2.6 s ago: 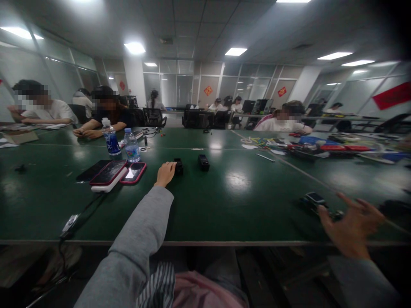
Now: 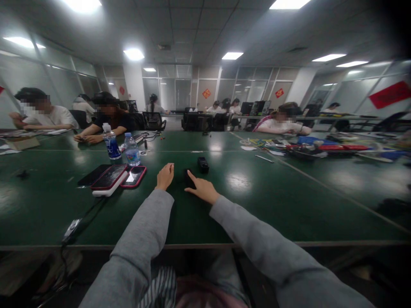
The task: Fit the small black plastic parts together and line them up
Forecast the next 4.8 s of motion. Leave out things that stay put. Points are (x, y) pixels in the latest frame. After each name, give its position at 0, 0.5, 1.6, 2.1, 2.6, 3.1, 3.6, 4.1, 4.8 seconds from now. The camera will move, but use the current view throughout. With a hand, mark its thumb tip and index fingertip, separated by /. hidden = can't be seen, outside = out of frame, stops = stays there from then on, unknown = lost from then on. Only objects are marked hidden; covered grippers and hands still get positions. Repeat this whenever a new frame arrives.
black plastic cover shell: (188, 177) (180, 166) (178, 166) stops
left hand: (174, 166)/(175, 165) (184, 173)/(183, 165) (177, 173)/(175, 164) (175, 173)/(175, 166) (169, 172)/(173, 163) (170, 172)/(174, 164) (172, 173)/(175, 165) (174, 174)/(177, 166) (179, 175)/(171, 166)
right hand: (187, 190)/(190, 171) (197, 173)/(199, 162) (202, 173)/(202, 167) (205, 175)/(205, 166) (207, 173)/(206, 165) (205, 174)/(203, 168) (204, 175)/(203, 167) (205, 175)/(204, 167) (209, 173)/(216, 167)

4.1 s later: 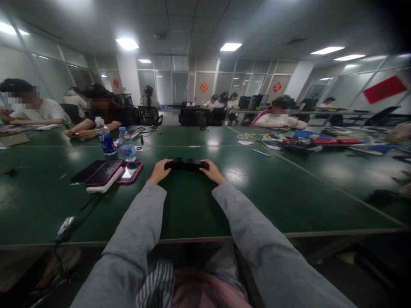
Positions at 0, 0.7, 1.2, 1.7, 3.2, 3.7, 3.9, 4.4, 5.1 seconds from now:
black plastic cover shell: (175, 164) (173, 163) (176, 163) (176, 162) (164, 156) (165, 161) stops
black plastic cover shell: (196, 164) (207, 161) (205, 161) (203, 161) (188, 156) (192, 161) stops
left hand: (170, 168)/(172, 160) (175, 170)/(166, 161) (179, 171)/(176, 160) (180, 170)/(179, 160) (169, 162)/(166, 153) (169, 167)/(167, 159) (169, 167)/(167, 160) (177, 168)/(175, 161) (177, 169)/(176, 162)
right hand: (201, 169)/(201, 162) (206, 167)/(213, 162) (206, 167)/(208, 159) (203, 168)/(206, 158) (188, 166)/(190, 156) (190, 168)/(193, 159) stops

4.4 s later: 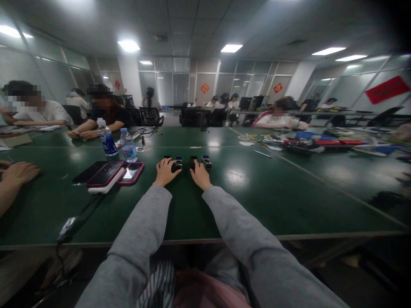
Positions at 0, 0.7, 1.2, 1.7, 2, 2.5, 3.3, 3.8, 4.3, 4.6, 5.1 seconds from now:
left hand: (179, 170)/(177, 162) (179, 170)/(178, 164) (177, 169)/(172, 160) (178, 169)/(173, 163) (178, 169)/(173, 163) (178, 168)/(176, 162) (175, 164)/(174, 160) (170, 162)/(170, 163) stops

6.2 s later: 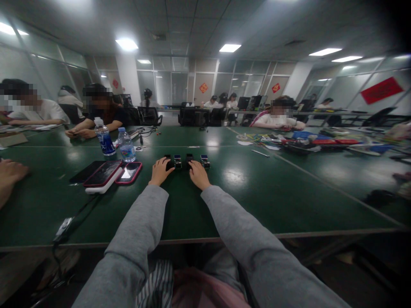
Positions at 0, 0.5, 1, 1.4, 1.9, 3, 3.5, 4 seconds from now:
circuit board module with small screen: (205, 161) (204, 160) (204, 160) (204, 160) (204, 161) (327, 200) (334, 203) (345, 208)
left hand: (174, 168)/(171, 160) (171, 164)/(169, 159) (164, 161)/(166, 159) stops
right hand: (192, 169)/(188, 162) (200, 164)/(197, 158) (205, 163)/(202, 161) (203, 166)/(204, 161) (204, 168)/(205, 162) (331, 208)/(337, 198) unknown

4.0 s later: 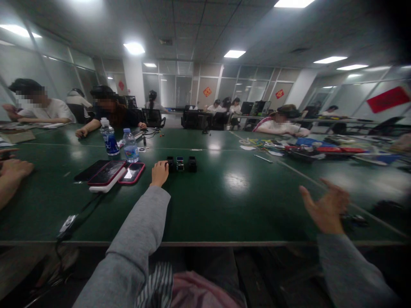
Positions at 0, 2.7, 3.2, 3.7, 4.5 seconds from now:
black plastic cover shell: (193, 163) hidden (338, 210) (266, 192) (195, 159)

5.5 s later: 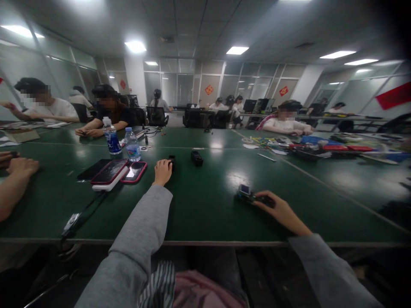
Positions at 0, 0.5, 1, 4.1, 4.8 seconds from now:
black plastic cover shell: (172, 162) (172, 161) (179, 164) hidden (183, 166)
circuit board module with small screen: (252, 196) (288, 203) (346, 213) hidden hidden

